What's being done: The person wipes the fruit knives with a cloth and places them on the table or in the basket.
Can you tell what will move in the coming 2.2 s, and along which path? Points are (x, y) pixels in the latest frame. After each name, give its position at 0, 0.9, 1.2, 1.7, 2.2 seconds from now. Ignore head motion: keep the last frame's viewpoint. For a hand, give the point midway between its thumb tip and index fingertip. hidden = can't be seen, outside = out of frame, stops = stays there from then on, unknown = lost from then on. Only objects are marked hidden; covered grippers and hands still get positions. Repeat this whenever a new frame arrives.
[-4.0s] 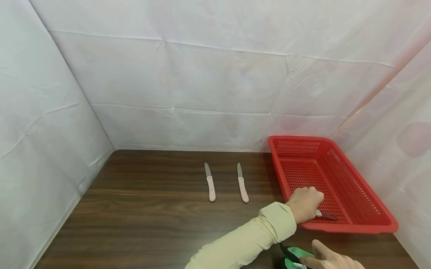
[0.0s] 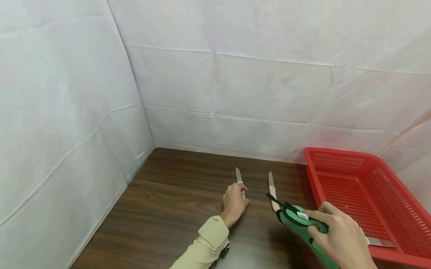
left hand: (248, 197) (239, 195) (237, 189) (230, 184) unknown

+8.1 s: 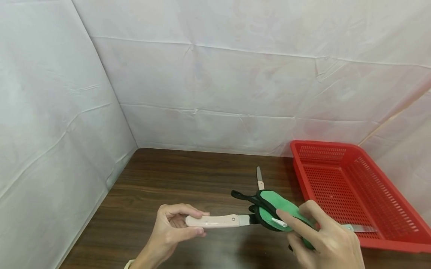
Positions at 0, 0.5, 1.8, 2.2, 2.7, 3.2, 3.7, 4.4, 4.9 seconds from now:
green cloth with black trim: (280, 210) (267, 213) (280, 214) (269, 213) (270, 217) (280, 218) (285, 215) (280, 207) (265, 213)
left hand: (199, 227) (206, 227) (197, 227) (205, 226) (200, 226) (193, 221) (195, 214) (201, 222) (205, 221)
right hand: (283, 225) (269, 231) (283, 229) (273, 228) (276, 234) (284, 233) (288, 229) (283, 221) (268, 229)

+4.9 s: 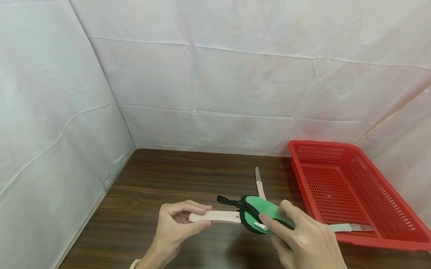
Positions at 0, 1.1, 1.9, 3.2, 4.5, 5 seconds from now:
pink-handled fruit knife: (233, 217) (220, 220) (231, 219) (218, 221) (230, 219) (219, 219)
green cloth with black trim: (264, 213) (275, 217) (262, 214) (274, 219) (263, 217) (271, 217)
left hand: (204, 222) (189, 224) (202, 224) (186, 226) (198, 225) (187, 225)
right hand: (267, 229) (279, 232) (266, 231) (278, 235) (267, 234) (274, 236)

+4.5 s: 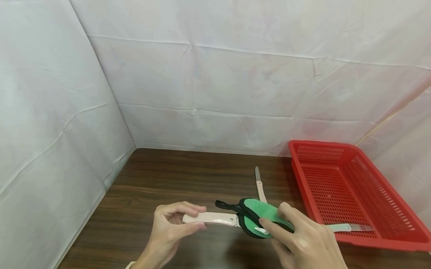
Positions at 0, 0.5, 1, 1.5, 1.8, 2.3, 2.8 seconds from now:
pink-handled fruit knife: (230, 219) (219, 219) (221, 218) (230, 213) (230, 213) (217, 215) (214, 211)
green cloth with black trim: (263, 217) (271, 217) (271, 213) (261, 208) (261, 211) (270, 215) (280, 210)
left hand: (198, 224) (187, 225) (189, 223) (199, 218) (199, 218) (185, 221) (183, 217)
right hand: (267, 234) (274, 236) (276, 228) (265, 223) (263, 228) (275, 230) (284, 223)

